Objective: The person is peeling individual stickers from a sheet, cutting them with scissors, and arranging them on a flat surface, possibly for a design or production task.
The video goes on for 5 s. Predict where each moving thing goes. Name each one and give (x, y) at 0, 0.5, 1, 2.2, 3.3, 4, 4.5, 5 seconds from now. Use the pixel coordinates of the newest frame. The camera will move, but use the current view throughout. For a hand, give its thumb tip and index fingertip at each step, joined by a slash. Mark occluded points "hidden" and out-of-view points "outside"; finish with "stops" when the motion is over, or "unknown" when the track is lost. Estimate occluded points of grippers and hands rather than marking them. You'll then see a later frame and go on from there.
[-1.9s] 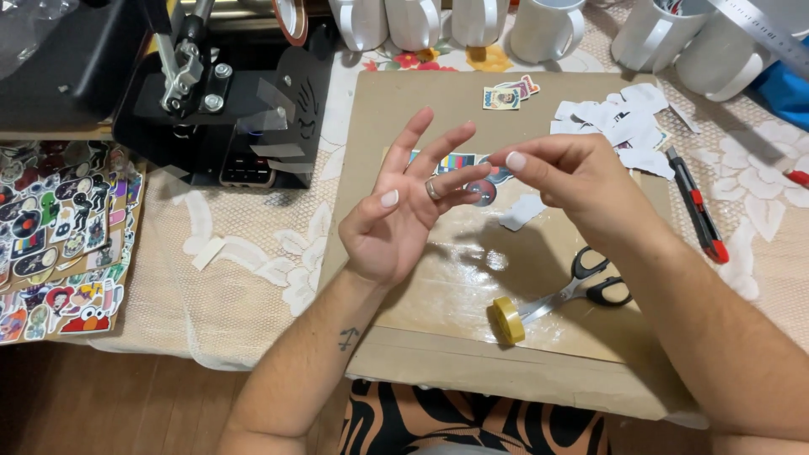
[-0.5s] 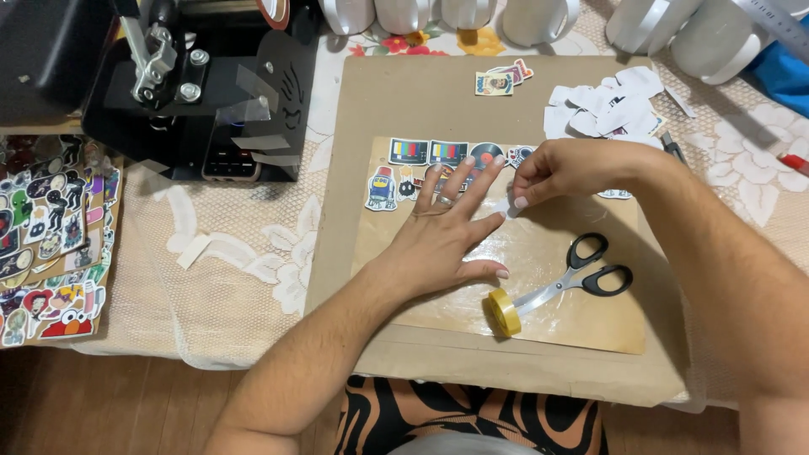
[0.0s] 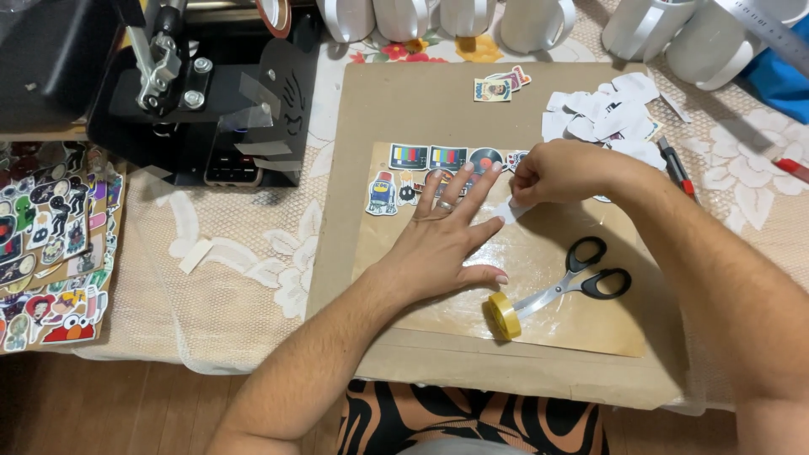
left hand: (515, 282)/(499, 225) (514, 283)/(497, 225) (513, 283)/(497, 226) (481, 203)/(474, 211) (411, 215)/(413, 117) (424, 220)/(408, 116) (430, 223)/(413, 117) (452, 202)/(380, 121)
right hand: (519, 203)/(524, 203) (519, 202)/(530, 193) (540, 212)/(531, 197) (521, 218)/(519, 197) (519, 195)/(506, 187) (511, 200)/(497, 184) (514, 198)/(500, 184) (508, 191)/(507, 189)

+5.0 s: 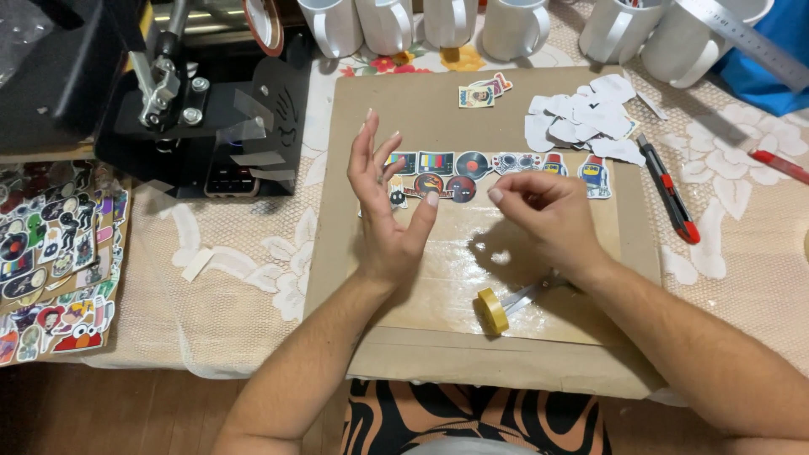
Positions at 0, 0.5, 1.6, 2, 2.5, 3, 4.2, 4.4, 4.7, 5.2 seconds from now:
black-handled scissors: (541, 287) (541, 287) (541, 287) (541, 287) (541, 287) (541, 287) (541, 287) (541, 287) (552, 286) (546, 269)
yellow tape roll: (492, 312) (492, 312) (492, 312) (492, 312) (492, 312) (492, 312) (492, 312) (492, 312) (494, 310) (486, 251)
rectangular portrait sticker: (475, 96) (472, 98) (475, 143) (466, 190) (466, 199) (469, 197) (516, 137) (584, 123) hidden hidden
left hand: (434, 201)/(362, 128) (423, 183)/(377, 130) (442, 180)/(431, 141) (453, 189)/(461, 183) (460, 196)/(469, 189) (465, 199)/(473, 186) (450, 199)/(452, 168) (463, 206)/(474, 193) (496, 331)/(520, 296) (482, 253)/(492, 228)
right hand: (490, 190)/(489, 189) (481, 119)/(477, 56) (497, 139)/(512, 70) (487, 185)/(494, 173) (479, 212)/(483, 207) (482, 205)/(486, 204) (538, 148)/(533, 147) (594, 119)/(598, 114) (536, 322)/(519, 287) (524, 290)/(522, 271)

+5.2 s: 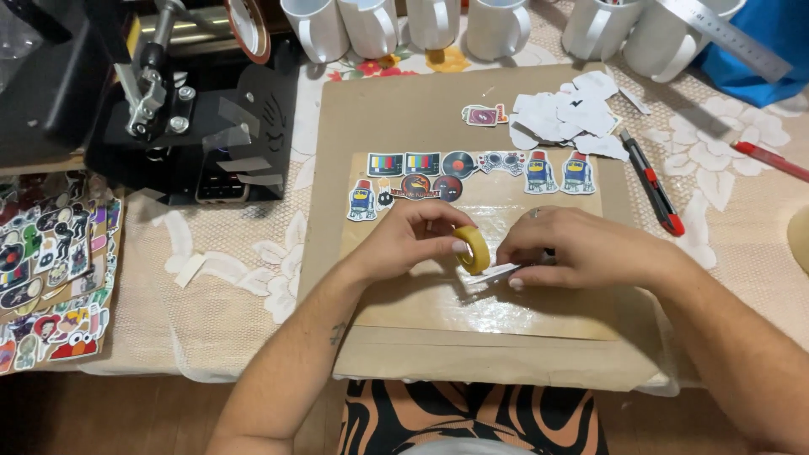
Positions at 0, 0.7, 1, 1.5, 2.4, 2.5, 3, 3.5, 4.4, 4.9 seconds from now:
black-handled scissors: (521, 265) (525, 242) (526, 244) (528, 250) (506, 230) (502, 228) (500, 229) (539, 194) (524, 195) (513, 226)
yellow tape roll: (471, 249) (464, 231) (459, 233) (460, 241) (464, 236) (465, 235) (456, 216) (438, 209) (443, 225) (470, 243)
left hand: (466, 251)/(475, 226) (469, 238)/(483, 222) (465, 236)/(474, 223) (465, 239)/(472, 227) (463, 220)/(463, 223) (466, 220)/(467, 224) (442, 203)/(450, 208) (422, 196)/(426, 199) (429, 200)/(435, 203) (468, 225)/(472, 226)
right hand: (507, 287)/(506, 268) (506, 245)/(496, 238) (503, 241)/(494, 237) (505, 249)/(494, 239) (477, 234)/(479, 216) (476, 231)/(481, 220) (470, 227)/(476, 223) (522, 192)/(522, 183) (493, 254)/(494, 210) (486, 241)/(484, 219)

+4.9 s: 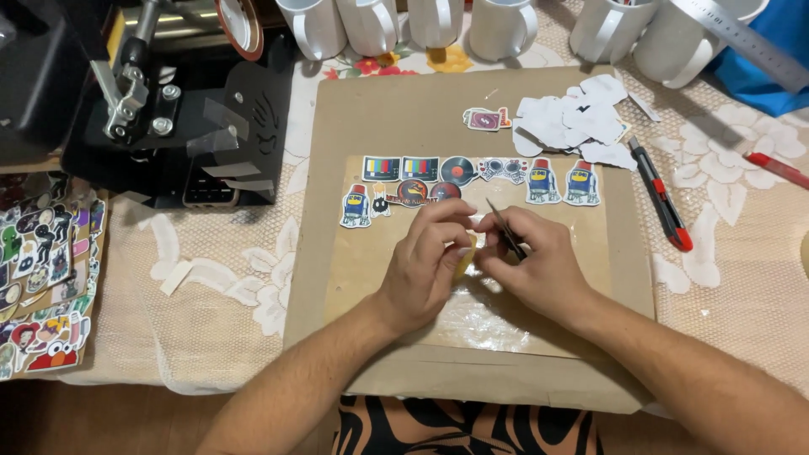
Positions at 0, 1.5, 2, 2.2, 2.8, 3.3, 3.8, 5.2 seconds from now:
black-handled scissors: (511, 238) (560, 228) (540, 232) (538, 230) (543, 225) (537, 217) (549, 220) (533, 220)
yellow tape roll: (465, 257) (436, 254) (434, 256) (434, 253) (438, 238) (429, 236) stops
left hand: (462, 243)/(466, 243) (434, 223)/(441, 224) (435, 220)/(440, 228) (439, 221)/(441, 228) (436, 229)/(442, 163) (431, 214)/(412, 143) (426, 214)/(391, 130) (423, 216)/(377, 127)
right hand: (482, 254)/(480, 232) (579, 285)/(564, 234) (554, 281)/(562, 246) (549, 278)/(576, 242) (553, 269)/(556, 238) (545, 257)/(551, 226) (557, 267)/(553, 226) (533, 256)/(534, 223)

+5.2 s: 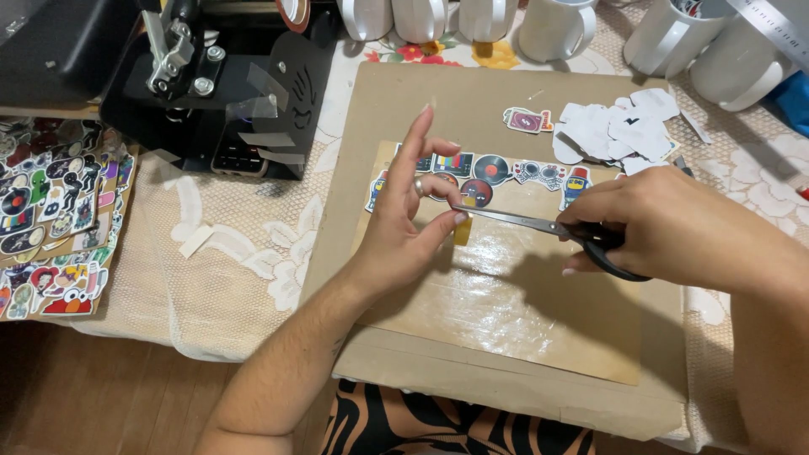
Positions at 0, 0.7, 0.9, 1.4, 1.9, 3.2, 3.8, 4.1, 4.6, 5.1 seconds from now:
black-handled scissors: (571, 233) (512, 220) (505, 223) (590, 230) (578, 248) (569, 239) (583, 236) (568, 241) (558, 250) (534, 247)
yellow tape roll: (461, 231) (475, 251) (471, 254) (469, 258) (467, 252) (465, 238) (467, 231) (462, 241) (462, 251) (472, 217)
left hand: (460, 213)/(428, 115) (476, 227)/(400, 116) (474, 230)/(390, 123) (472, 230)/(417, 119) (470, 228)/(415, 118) (464, 215)/(413, 110) (461, 211)/(399, 107) (465, 212)/(405, 108) (457, 205)/(388, 102) (455, 209)/(378, 104)
right hand: (567, 269)/(572, 236) (476, 240)/(495, 235) (472, 249)/(500, 241) (580, 285)/(591, 251) (579, 294)/(610, 266) (568, 277)/(587, 258) (582, 284)/(595, 246) (569, 285)/(594, 257) (572, 296)/(580, 269) (555, 260)/(537, 236)

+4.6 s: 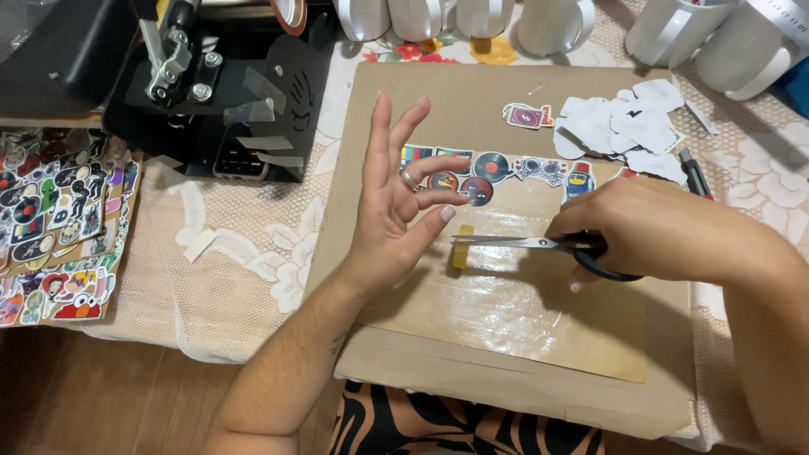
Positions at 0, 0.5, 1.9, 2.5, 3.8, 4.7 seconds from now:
black-handled scissors: (559, 244) (533, 242) stops
yellow tape roll: (461, 248) (471, 213) (490, 181) stops
purple card sticker: (525, 116) (525, 116) (476, 184) (468, 187) (488, 195) (639, 124)
rounded white-backed sticker: hidden hidden (470, 195) (456, 287) stops
left hand: (454, 201)/(381, 100) (452, 206)/(371, 102) (429, 185)/(339, 100) (445, 205)/(383, 108) (463, 230)/(412, 147) (430, 195)/(380, 97)
right hand: (574, 291)/(582, 263) (556, 254)/(538, 231) (504, 186)/(505, 193) (490, 197)/(473, 206) (485, 209)/(488, 215) (633, 127)/(644, 114)

